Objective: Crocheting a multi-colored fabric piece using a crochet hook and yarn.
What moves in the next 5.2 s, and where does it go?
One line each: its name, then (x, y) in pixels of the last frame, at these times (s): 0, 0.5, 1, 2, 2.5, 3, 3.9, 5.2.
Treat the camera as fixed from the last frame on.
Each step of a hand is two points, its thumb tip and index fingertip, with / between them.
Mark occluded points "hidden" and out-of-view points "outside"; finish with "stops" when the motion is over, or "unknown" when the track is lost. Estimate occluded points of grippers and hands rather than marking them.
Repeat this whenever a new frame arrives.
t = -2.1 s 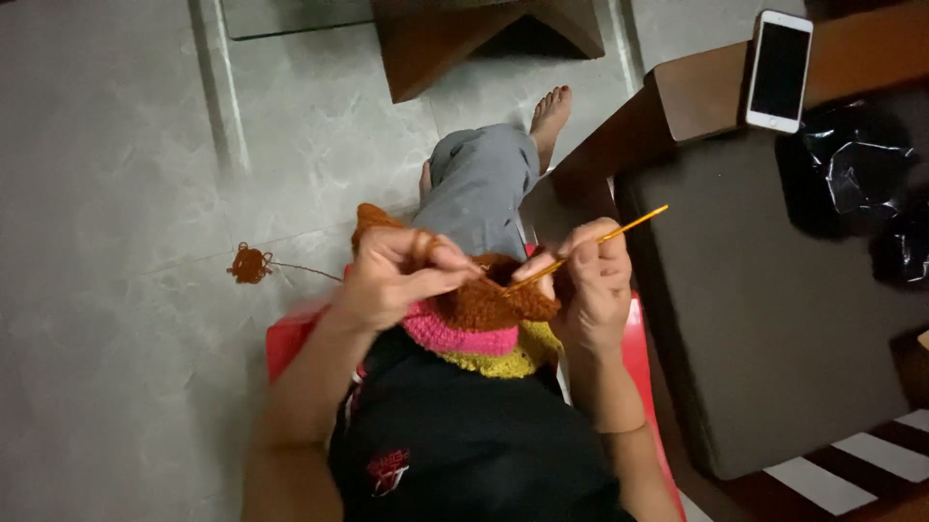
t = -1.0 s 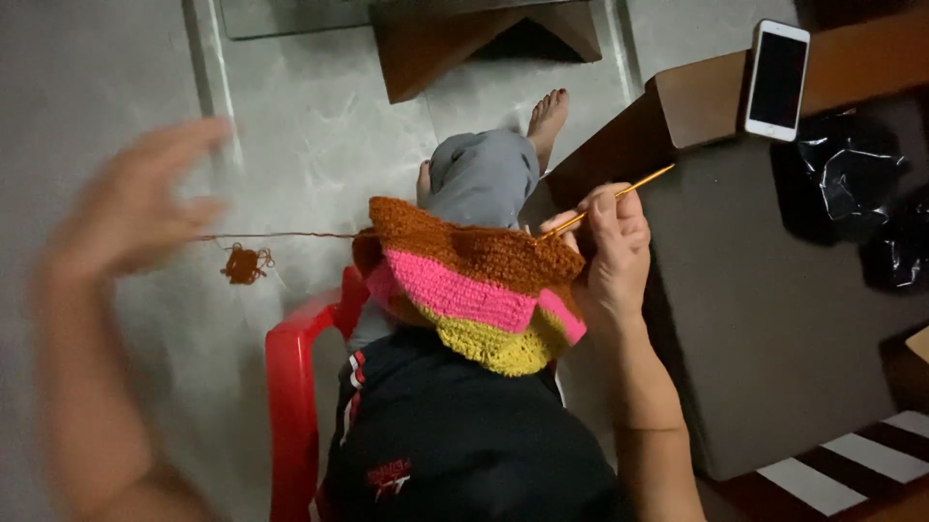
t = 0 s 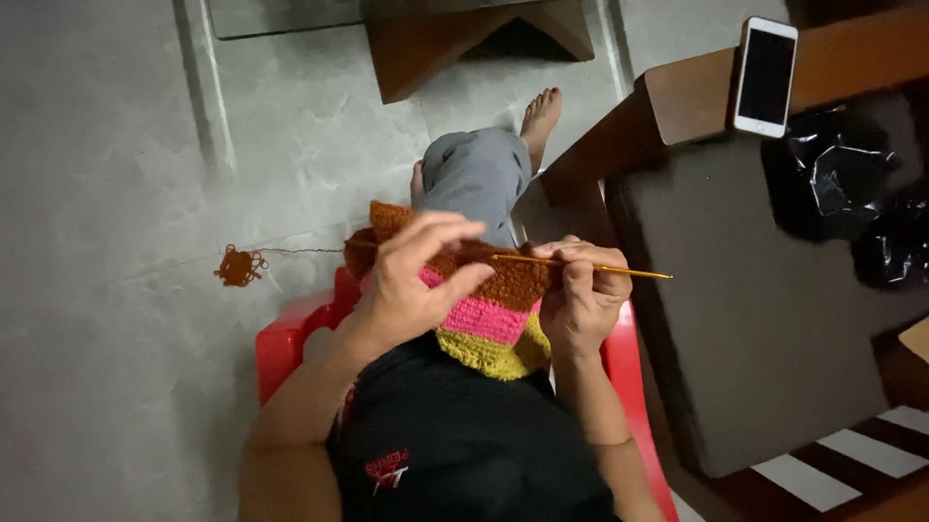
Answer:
gold crochet hook: (582, 265) (580, 290) (593, 289) (564, 293) (580, 311) (590, 314) (556, 248) (580, 296)
brown, pink and yellow crocheted piece: (472, 297) (473, 313) (473, 306) (466, 315) (466, 313) (466, 309) (468, 278) (466, 304)
left hand: (488, 266)/(481, 225) (460, 284)/(463, 180) (482, 238)/(472, 181) (529, 309)/(483, 192) (502, 304)/(468, 183) (507, 299)/(487, 224) (519, 256)/(476, 160) (493, 277)/(475, 186)
right hand: (573, 259)/(564, 258) (575, 285)/(563, 285) (578, 281)/(573, 277) (546, 295)/(544, 282) (567, 314)/(562, 300) (582, 325)/(570, 309) (554, 245)/(546, 243) (588, 300)/(573, 287)

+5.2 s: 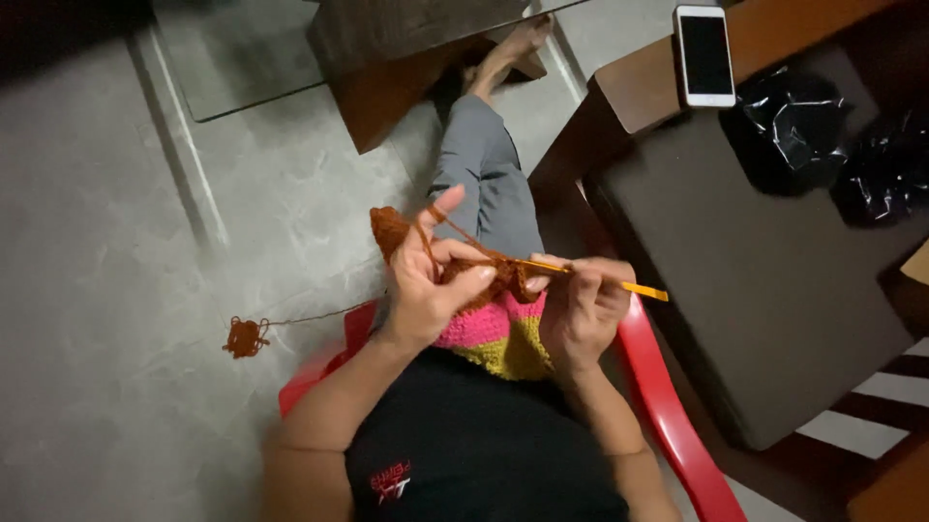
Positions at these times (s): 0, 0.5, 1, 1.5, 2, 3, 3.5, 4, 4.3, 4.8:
gold crochet hook: (584, 276) (548, 297) (546, 295) (567, 297) (553, 295) (598, 335) (598, 346) (575, 321) (574, 318) (572, 302)
left hand: (497, 276)/(461, 195) (517, 291)/(458, 199) (524, 306)/(491, 201) (529, 314)/(506, 202) (531, 312)/(495, 194) (504, 323)/(517, 211) (502, 312)/(516, 221) (531, 299)/(523, 273) (523, 289)/(501, 249) (520, 292)/(451, 189)
right hand: (592, 277)/(575, 269) (536, 301)/(536, 289) (525, 293)/(529, 288) (566, 306)/(561, 291) (547, 308)/(547, 294) (592, 345)/(581, 326) (584, 352)/(590, 336) (556, 327)/(565, 314) (581, 345)/(575, 326) (576, 324)/(563, 297)

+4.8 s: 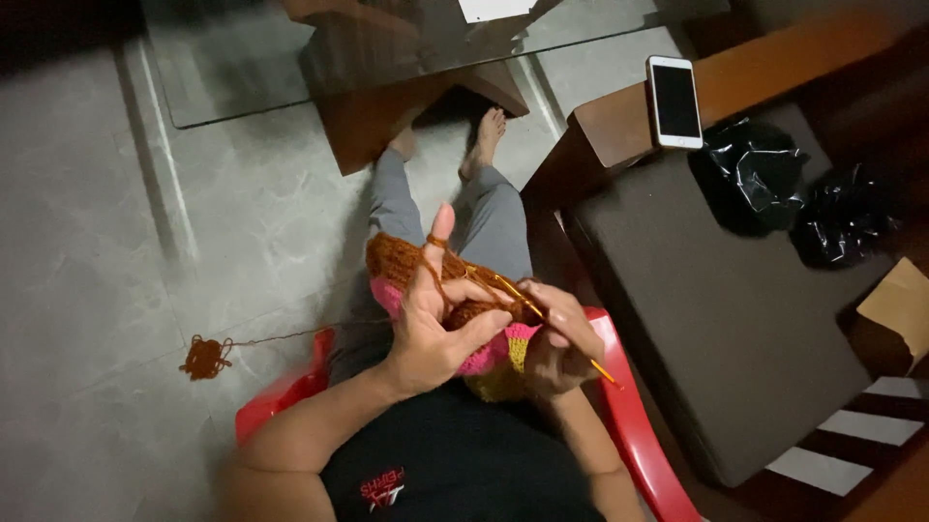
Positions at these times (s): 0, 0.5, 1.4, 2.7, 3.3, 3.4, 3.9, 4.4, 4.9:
gold crochet hook: (555, 326) (588, 313) (565, 279) (580, 290) (588, 311) (581, 300) (536, 317) (564, 283) (578, 309)
left hand: (504, 314)/(440, 208) (441, 244)/(434, 243) (439, 302)/(440, 201) (519, 331)/(502, 224) (494, 330)/(506, 244) (500, 322)/(503, 237) (511, 314)/(509, 281) (496, 318)/(500, 254) (491, 313)/(497, 272)
right hand: (558, 348)/(546, 321) (598, 318)/(572, 304) (591, 273)/(569, 269) (602, 294)/(580, 285) (609, 317)/(584, 307) (599, 307)/(578, 300) (539, 326)/(536, 312) (582, 279)/(564, 275) (586, 310)/(565, 310)

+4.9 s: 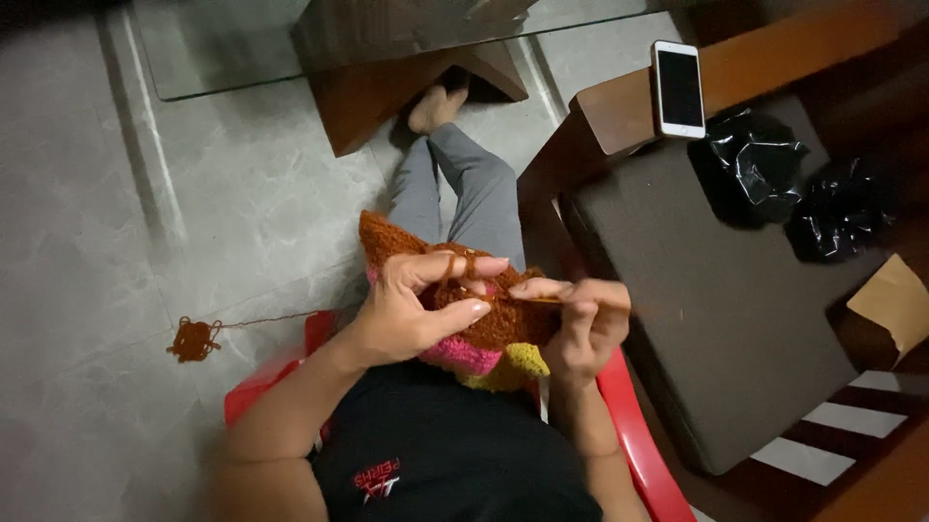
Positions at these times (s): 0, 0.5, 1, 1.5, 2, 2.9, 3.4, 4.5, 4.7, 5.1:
gold crochet hook: (581, 303) (547, 315) (548, 298) (528, 333) (587, 332) (567, 326) (588, 328) (555, 325) (559, 330) (611, 332)
left hand: (493, 305)/(500, 264) (496, 301)/(493, 245) (503, 304)/(495, 265) (504, 301)/(462, 218) (489, 313)/(483, 222) (487, 318)/(482, 221) (491, 331)/(500, 242) (499, 316)/(484, 226) (492, 304)/(485, 235) (485, 300)/(478, 236)
right hand: (590, 305)/(567, 303) (544, 329)/(529, 310) (558, 305)/(535, 295) (499, 314)/(501, 309) (580, 337)/(561, 317) (559, 336)/(540, 313) (586, 340)/(571, 320) (542, 331)/(533, 308) (546, 335)/(534, 315) (615, 341)/(598, 325)

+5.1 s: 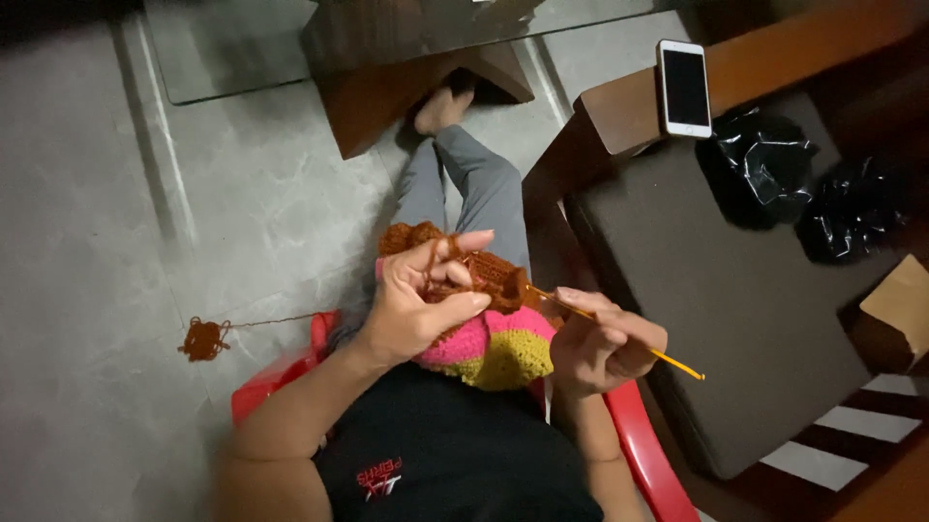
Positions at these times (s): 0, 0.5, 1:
gold crochet hook: (615, 332) (589, 327) (590, 328)
left hand: (489, 300)/(483, 235) (504, 299)/(507, 262) (502, 301)/(503, 275)
right hand: (620, 340)/(603, 325) (595, 337)/(577, 320) (597, 336)/(578, 323)

